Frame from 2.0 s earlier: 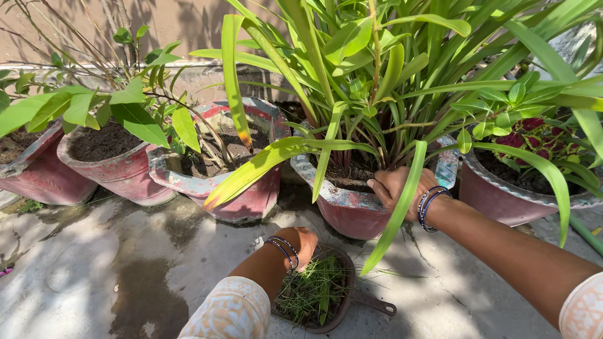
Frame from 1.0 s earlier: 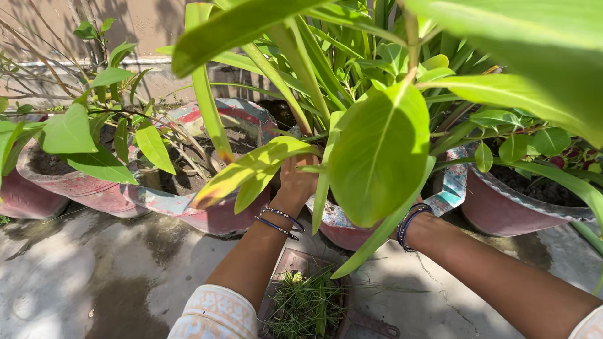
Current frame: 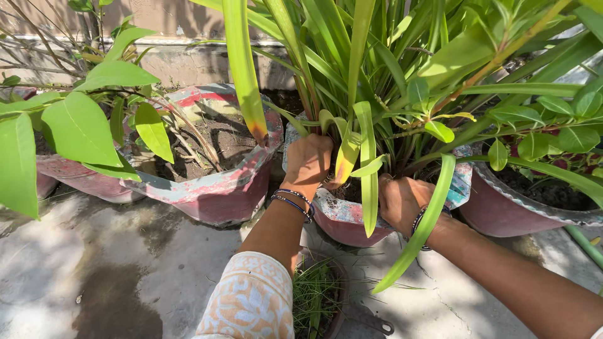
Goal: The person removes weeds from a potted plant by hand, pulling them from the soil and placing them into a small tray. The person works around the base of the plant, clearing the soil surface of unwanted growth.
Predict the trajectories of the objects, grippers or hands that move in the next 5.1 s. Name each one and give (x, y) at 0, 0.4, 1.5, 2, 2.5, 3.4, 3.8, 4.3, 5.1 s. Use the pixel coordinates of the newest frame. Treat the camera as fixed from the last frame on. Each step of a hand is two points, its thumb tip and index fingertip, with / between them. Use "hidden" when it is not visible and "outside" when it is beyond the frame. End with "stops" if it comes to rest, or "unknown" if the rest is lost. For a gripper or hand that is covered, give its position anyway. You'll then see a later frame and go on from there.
thin metal weeding tool: hidden hidden (365, 189) hidden hidden (378, 171) (374, 175) (353, 219) (349, 264)
left hand: (333, 152)/(323, 145) (339, 160)/(333, 153) (309, 244)/(311, 235) (337, 181)/(337, 178) (333, 163)/(330, 157) (341, 159)/(334, 164) (347, 183)/(338, 177) (290, 279)/(285, 270) (297, 293)/(304, 281)
right hand: (376, 195)/(384, 190) (380, 191)/(384, 192) (382, 194)/(395, 201) (387, 175)/(400, 180) (399, 174)/(410, 179) (395, 180)/(403, 183) (392, 182)/(399, 187) (372, 223)/(379, 217) (366, 271)/(379, 273)

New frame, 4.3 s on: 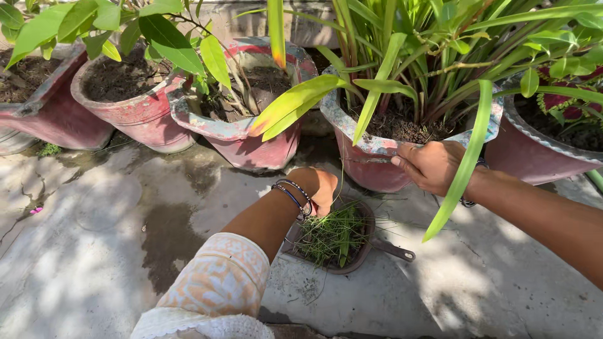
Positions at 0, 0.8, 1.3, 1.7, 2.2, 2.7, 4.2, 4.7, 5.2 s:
thin metal weeding tool: (380, 160) (374, 207) (387, 183) (409, 157) (447, 154) hidden hidden hidden hidden
left hand: (320, 215)/(315, 209) (325, 234)/(330, 225) (326, 175)/(324, 176) (323, 177)/(322, 178) (331, 183)/(337, 178) (334, 172)/(334, 170) (355, 132)/(364, 126) (398, 160)/(410, 148) (474, 147)/(499, 105)
right hand: (398, 162)/(405, 159) (390, 211)/(402, 215) (403, 189)/(411, 186) (420, 167)/(431, 167) (463, 169)/(476, 166) (449, 147)/(449, 142) (449, 139)/(466, 146) (495, 130)/(501, 126) (503, 101)/(498, 95)

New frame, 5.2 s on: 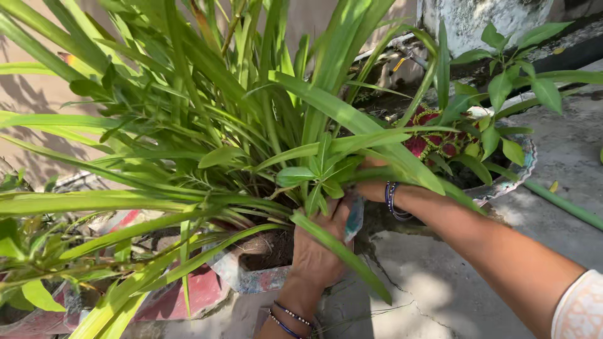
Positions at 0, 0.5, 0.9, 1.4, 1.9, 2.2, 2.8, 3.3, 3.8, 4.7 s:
left hand: (343, 242)/(343, 199) (321, 231)/(314, 199) (319, 232)/(313, 197) (319, 228)/(311, 189) (319, 228)/(312, 196) (320, 229)/(312, 191) (321, 228)/(313, 194) (319, 229)/(314, 208) (331, 223)/(327, 204) (326, 209)/(318, 203)
right hand: (360, 179)/(358, 173) (345, 189)/(348, 181) (358, 155)/(356, 148) (342, 171)/(338, 159) (354, 193)/(346, 182) (357, 211)/(355, 202) (357, 207)/(351, 190) (364, 182)/(357, 163) (349, 185)/(337, 164) (357, 193)/(357, 186)

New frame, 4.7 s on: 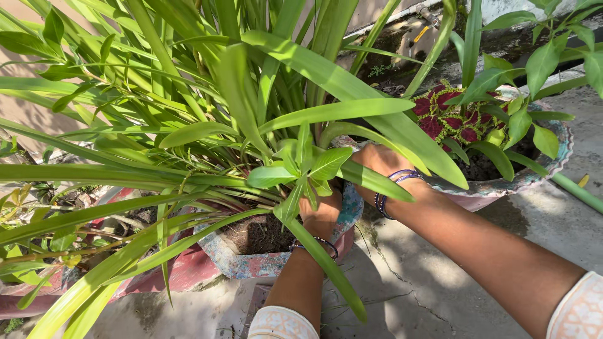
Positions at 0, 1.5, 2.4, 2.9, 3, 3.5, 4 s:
thin metal weeding tool: hidden (325, 299) (318, 302) (324, 295) (324, 291) (321, 281) (294, 301)
left hand: (331, 187)/(324, 180) (269, 330)/(275, 325) (263, 334)/(271, 332) (265, 315)/(268, 316) (271, 309)/(267, 313) (275, 305)/(277, 303) (263, 305)/(259, 302)
right hand: (366, 173)/(367, 165) (333, 287)/(348, 287) (327, 291)/(339, 287) (335, 285)/(346, 278) (338, 278)/(349, 273) (338, 281)/(350, 277) (312, 300)/(328, 296)

